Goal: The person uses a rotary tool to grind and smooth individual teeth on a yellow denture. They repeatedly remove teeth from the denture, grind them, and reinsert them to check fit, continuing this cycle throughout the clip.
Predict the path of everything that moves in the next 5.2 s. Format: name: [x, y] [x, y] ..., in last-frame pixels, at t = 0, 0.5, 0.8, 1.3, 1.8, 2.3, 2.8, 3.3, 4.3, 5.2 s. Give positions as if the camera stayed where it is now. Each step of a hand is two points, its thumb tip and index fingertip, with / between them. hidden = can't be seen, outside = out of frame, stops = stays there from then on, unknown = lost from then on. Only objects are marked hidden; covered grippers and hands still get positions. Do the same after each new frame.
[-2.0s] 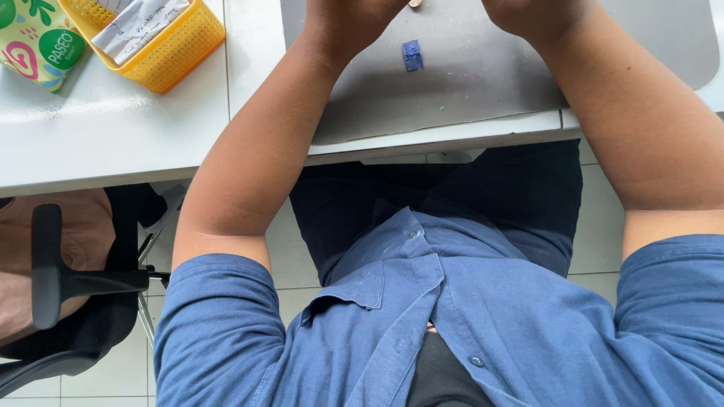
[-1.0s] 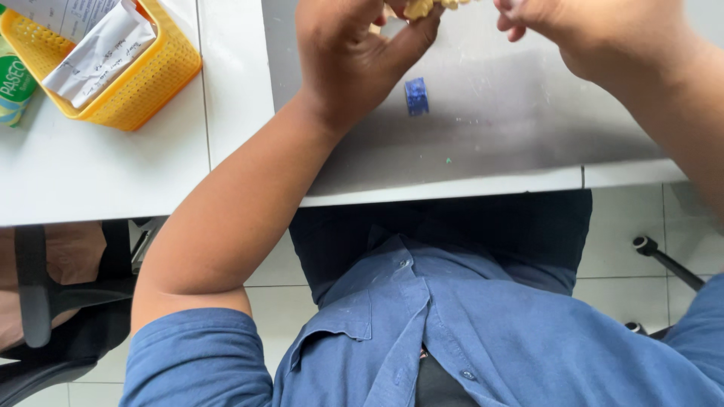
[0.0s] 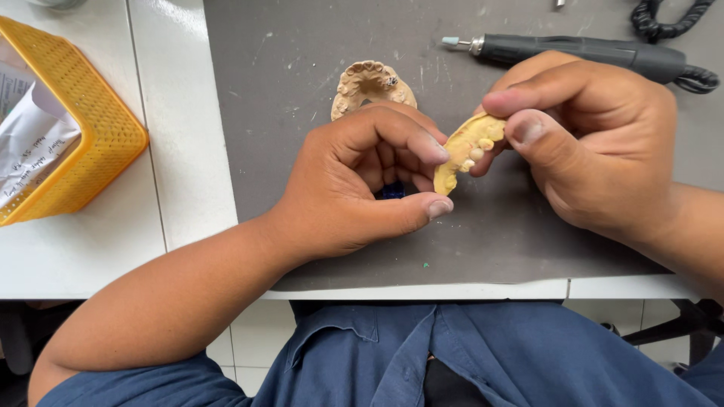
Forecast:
yellow denture model: [467, 145] [472, 154] [461, 152] [458, 164] [460, 175] [471, 165] [450, 129] stops
black rotary tool: [577, 53] [577, 53] [577, 53] [577, 53] [577, 53] [577, 53] [577, 53] [550, 73] [499, 186] [497, 191]
small ivory denture tooth: [485, 144] [474, 163] [458, 163] [458, 170] hidden hidden hidden hidden hidden hidden
left hand: [434, 208]/[428, 168] [425, 198]/[427, 161] [416, 171]/[416, 141] [423, 178]/[417, 150] [430, 187]/[431, 172] [435, 184]/[432, 177] [452, 189]/[440, 186] [438, 184]/[432, 188] [450, 212]/[461, 208] [444, 217]/[453, 212]
right hand: [524, 122]/[498, 111] [518, 146]/[510, 120] [493, 179]/[510, 132] [487, 191]/[483, 134] [487, 208]/[479, 165] [482, 192]/[482, 154] [489, 121]/[504, 83] [513, 118]/[524, 92] [458, 233]/[507, 184] [459, 237]/[505, 189]

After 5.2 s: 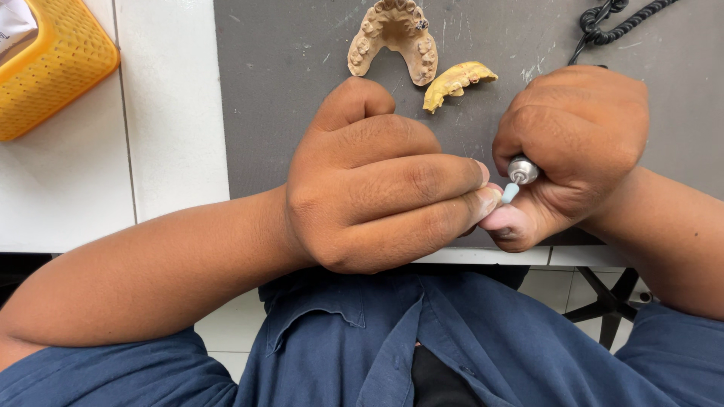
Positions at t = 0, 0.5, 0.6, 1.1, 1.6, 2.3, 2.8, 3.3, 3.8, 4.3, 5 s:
black rotary tool: [524, 170] [522, 165] [521, 168] [516, 164] [517, 163] [512, 167] stops
left hand: [475, 199]/[492, 197] [475, 198]/[489, 197] [474, 197]/[487, 197] [471, 191]/[480, 194] [454, 194]/[467, 189] [455, 206]/[472, 195] [461, 205]/[467, 201] [456, 208]/[465, 200] [453, 207]/[471, 197] [457, 205]/[468, 199] [453, 206]/[471, 193]
right hand: [466, 214]/[517, 163] [468, 215]/[516, 159] [468, 215]/[514, 160] [465, 213]/[513, 157] [466, 213]/[517, 159] [468, 220]/[514, 164] [467, 221]/[509, 165] [471, 219]/[510, 166] [475, 227]/[514, 162] [474, 224]/[510, 161] [473, 218]/[507, 162]

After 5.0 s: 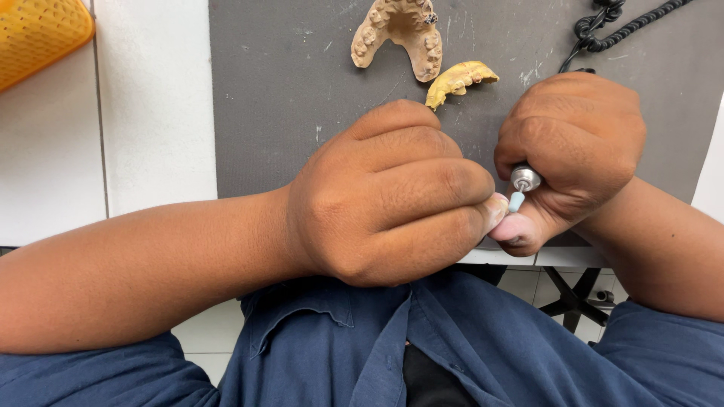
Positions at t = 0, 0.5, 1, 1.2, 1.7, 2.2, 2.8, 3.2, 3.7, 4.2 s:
yellow denture model: [459, 80] [459, 80] [459, 80] [459, 80] [482, 85] [485, 114] [499, 138] [530, 138] [532, 146] [532, 156]
black rotary tool: [525, 177] [572, 14] [624, 50] stops
small ivory denture tooth: hidden hidden hidden hidden hidden hidden hidden [537, 141] [540, 155] [536, 170]
left hand: [467, 215]/[489, 204] [474, 180]/[478, 199] [488, 176]/[487, 185] [489, 198]/[497, 194] [448, 132]/[465, 105] [472, 146]/[498, 112] [493, 162]/[522, 133] [503, 163]/[528, 140] [502, 168]/[519, 151] [487, 190]/[517, 166]
right hand: [480, 225]/[512, 166] [564, 70]/[573, 55] [509, 186]/[519, 156] [494, 194]/[490, 176] [578, 95]/[570, 82] [517, 134]/[538, 107] [522, 146]/[532, 118] [532, 159]/[535, 112] [533, 171]/[564, 131] [527, 184]/[565, 138]

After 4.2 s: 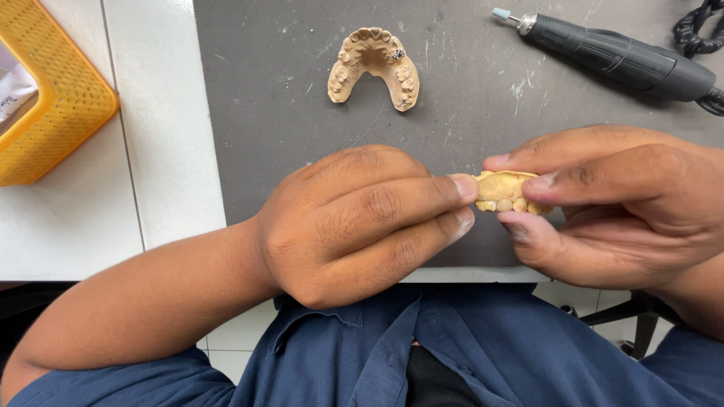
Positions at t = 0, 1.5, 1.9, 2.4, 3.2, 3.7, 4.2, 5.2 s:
yellow denture model: [505, 189] [497, 198] [486, 202] [460, 195] [443, 233] [443, 233] [443, 233] hidden
black rotary tool: [615, 58] [615, 58] [615, 58] [615, 58] [615, 58] [615, 58] [608, 38] [574, 161]
small ivory denture tooth: [505, 205] [493, 213] [490, 213] hidden hidden [481, 189] [471, 172] [521, 215]
left hand: [444, 229]/[467, 206] [440, 241]/[458, 226] [436, 247]/[450, 224] [434, 198]/[421, 196] [458, 189]/[461, 180] [468, 208]/[474, 188] [459, 184]/[459, 170] [507, 220]/[502, 209]
right hand: [512, 214]/[543, 169] [513, 235]/[528, 202] [493, 231]/[506, 188] [479, 186]/[492, 177] [476, 192]/[496, 193] [475, 180]/[503, 186] [560, 78]/[621, 45] [491, 213]/[558, 164]

